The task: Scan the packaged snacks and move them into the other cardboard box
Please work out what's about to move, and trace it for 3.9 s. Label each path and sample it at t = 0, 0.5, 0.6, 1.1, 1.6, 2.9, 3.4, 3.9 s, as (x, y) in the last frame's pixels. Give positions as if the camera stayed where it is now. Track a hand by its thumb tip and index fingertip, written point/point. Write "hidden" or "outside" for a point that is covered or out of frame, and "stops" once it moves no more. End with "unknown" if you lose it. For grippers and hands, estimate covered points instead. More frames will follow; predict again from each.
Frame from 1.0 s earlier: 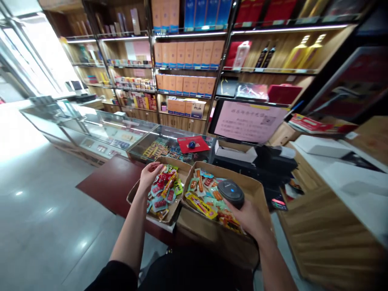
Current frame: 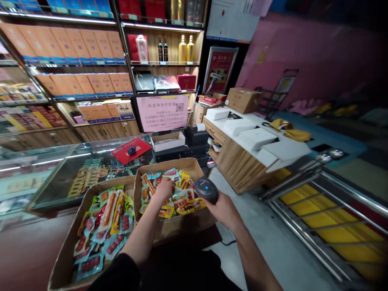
black handheld barcode scanner: (206, 190) (197, 187) (195, 187) (188, 189) (189, 188) (186, 183) (190, 184) (187, 188)
small green snack packet: hidden (168, 182) (166, 182) (167, 172) (168, 172) (105, 196) stops
left hand: (170, 192)/(175, 185) (173, 188)/(170, 183) (169, 182)/(167, 179) (166, 174)/(163, 172) (168, 173)/(165, 171) (146, 176)/(143, 176) (159, 179)/(159, 177) (165, 174)/(161, 169)
right hand: (204, 198)/(204, 192) (196, 196)/(196, 188) (194, 195)/(194, 188) (187, 198)/(187, 189) (190, 198)/(188, 188) (185, 191)/(186, 183) (189, 192)/(191, 183) (186, 195)/(188, 188)

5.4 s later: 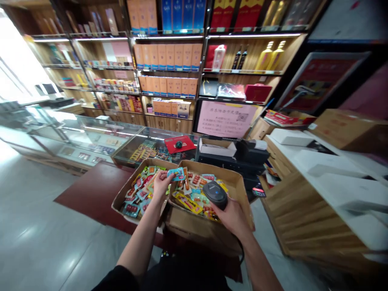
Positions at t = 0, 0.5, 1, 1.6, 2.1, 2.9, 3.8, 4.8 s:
black handheld barcode scanner: (215, 194) (212, 189) (233, 198) (227, 198) (224, 189) (227, 187) (198, 179) (242, 200)
small blue snack packet: (176, 174) (148, 174) hidden hidden hidden hidden hidden hidden
yellow snack packet: hidden hidden hidden (203, 182) (208, 171) (209, 169) (148, 165) hidden
left hand: (174, 173)/(169, 173) (159, 170)/(155, 171) (201, 183)/(201, 177) (201, 185)/(204, 180) (208, 171)/(204, 170) (212, 173)/(208, 169) (151, 163)/(151, 165) (209, 176)/(208, 174)
right hand: (213, 201)/(215, 198) (209, 196)/(213, 194) (228, 203)/(233, 196) (222, 203)/(228, 199) (220, 195)/(224, 192) (223, 194)/(226, 188) (194, 184)/(197, 182) (235, 203)/(240, 204)

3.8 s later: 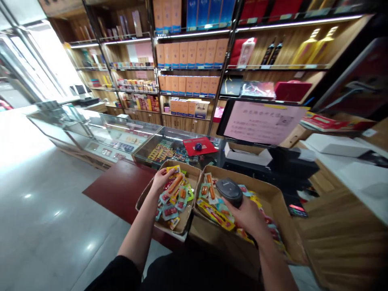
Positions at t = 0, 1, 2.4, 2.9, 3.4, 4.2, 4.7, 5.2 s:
black handheld barcode scanner: (229, 192) (290, 226) (268, 210) (267, 209) (242, 196) (278, 218) (284, 223) (274, 219)
small blue snack packet: hidden (240, 188) (234, 187) (234, 186) (172, 174) hidden hidden hidden
small green snack packet: hidden hidden hidden hidden hidden (228, 193) (231, 185) (242, 184)
left hand: (176, 169)/(174, 170) (240, 188)/(237, 185) (236, 187)/(226, 183) (236, 186)/(226, 182) (173, 171)/(169, 171) (233, 192)/(234, 189) (236, 190)/(233, 188) (244, 185)/(236, 182)
right hand: (225, 197)/(228, 195) (281, 229)/(286, 229) (268, 222)/(264, 211) (266, 219)/(265, 213) (240, 205)/(243, 202) (271, 221)/(278, 216) (280, 230)/(280, 224) (271, 228)/(270, 219)

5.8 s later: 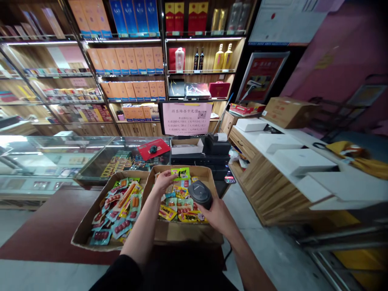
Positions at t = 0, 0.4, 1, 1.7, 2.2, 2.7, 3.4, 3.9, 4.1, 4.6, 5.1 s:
black handheld barcode scanner: (200, 194) (193, 186) (177, 180) (209, 195) (218, 199) (216, 197) (200, 190) (194, 191) (191, 190) (177, 184) (197, 188)
small green snack packet: (181, 174) (149, 177) (121, 181) hidden hidden hidden hidden hidden hidden hidden hidden
small blue snack packet: hidden hidden hidden hidden hidden (184, 179) (175, 175) (172, 178) (167, 178) (109, 189) hidden
left hand: (180, 174)/(177, 173) (148, 177)/(145, 176) (111, 173)/(113, 176) (181, 176)/(179, 175) (189, 194)/(193, 183) (184, 185)/(184, 176) (175, 179)/(172, 173) (171, 179)/(167, 176) (166, 179)/(162, 174) (110, 186)/(109, 185) (144, 178)/(143, 177)
right hand: (199, 202)/(199, 193) (190, 193)/(194, 188) (172, 187)/(179, 186) (203, 199)/(208, 197) (215, 206)/(217, 202) (214, 205)/(215, 200) (199, 199)/(199, 189) (193, 200)/(194, 193) (189, 198)/(191, 193) (172, 190)/(178, 190) (191, 193)/(197, 194)

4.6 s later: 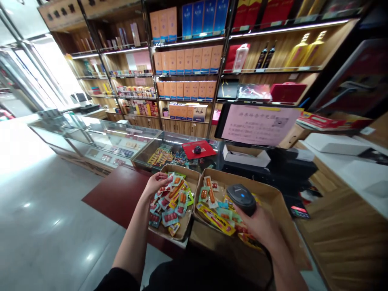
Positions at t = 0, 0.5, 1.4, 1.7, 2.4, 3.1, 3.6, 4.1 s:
black handheld barcode scanner: (241, 198) (269, 212) (319, 239) (321, 239) (285, 211) (261, 205) (250, 202) (280, 213)
yellow snack packet: hidden hidden (251, 209) (252, 205) (240, 189) (227, 187) (209, 180) hidden
left hand: (171, 179)/(167, 177) (203, 181)/(198, 178) (263, 208)/(252, 200) (262, 208)/(254, 199) (250, 184)/(243, 179) (231, 188)/(231, 190) (214, 181)/(212, 179) (210, 183)/(207, 181)
right hand: (235, 204)/(240, 206) (261, 216)/(267, 219) (316, 248)/(313, 241) (319, 247)/(315, 240) (283, 223)/(280, 214) (259, 215)/(259, 210) (244, 209)/(247, 209) (271, 216)/(276, 214)

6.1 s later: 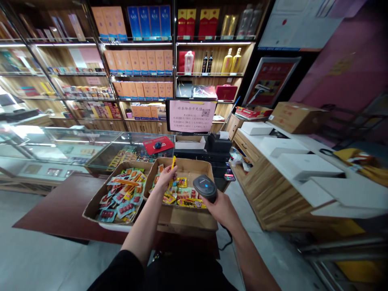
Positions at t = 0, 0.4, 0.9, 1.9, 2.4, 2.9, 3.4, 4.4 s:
black handheld barcode scanner: (205, 188) (204, 192) (207, 190) (169, 173) (186, 174) (201, 183) (207, 185) (204, 183)
long yellow sausage packet: (173, 163) (176, 169) (177, 168) (125, 194) stops
long yellow sausage packet: hidden hidden hidden hidden hidden (168, 167) (182, 161) (179, 162)
left hand: (178, 164)/(177, 167) (174, 167)/(170, 169) (174, 167)/(168, 170) (114, 171)/(111, 171) (164, 168)/(161, 164) (172, 172)/(167, 165) (179, 157)/(175, 156) (175, 160)/(171, 159)
right hand: (203, 196)/(204, 192) (202, 200)/(203, 195) (204, 198)/(205, 194) (166, 178)/(170, 177) (181, 179)/(185, 178) (196, 186)/(201, 181) (202, 189)/(204, 186) (199, 189)/(201, 186)

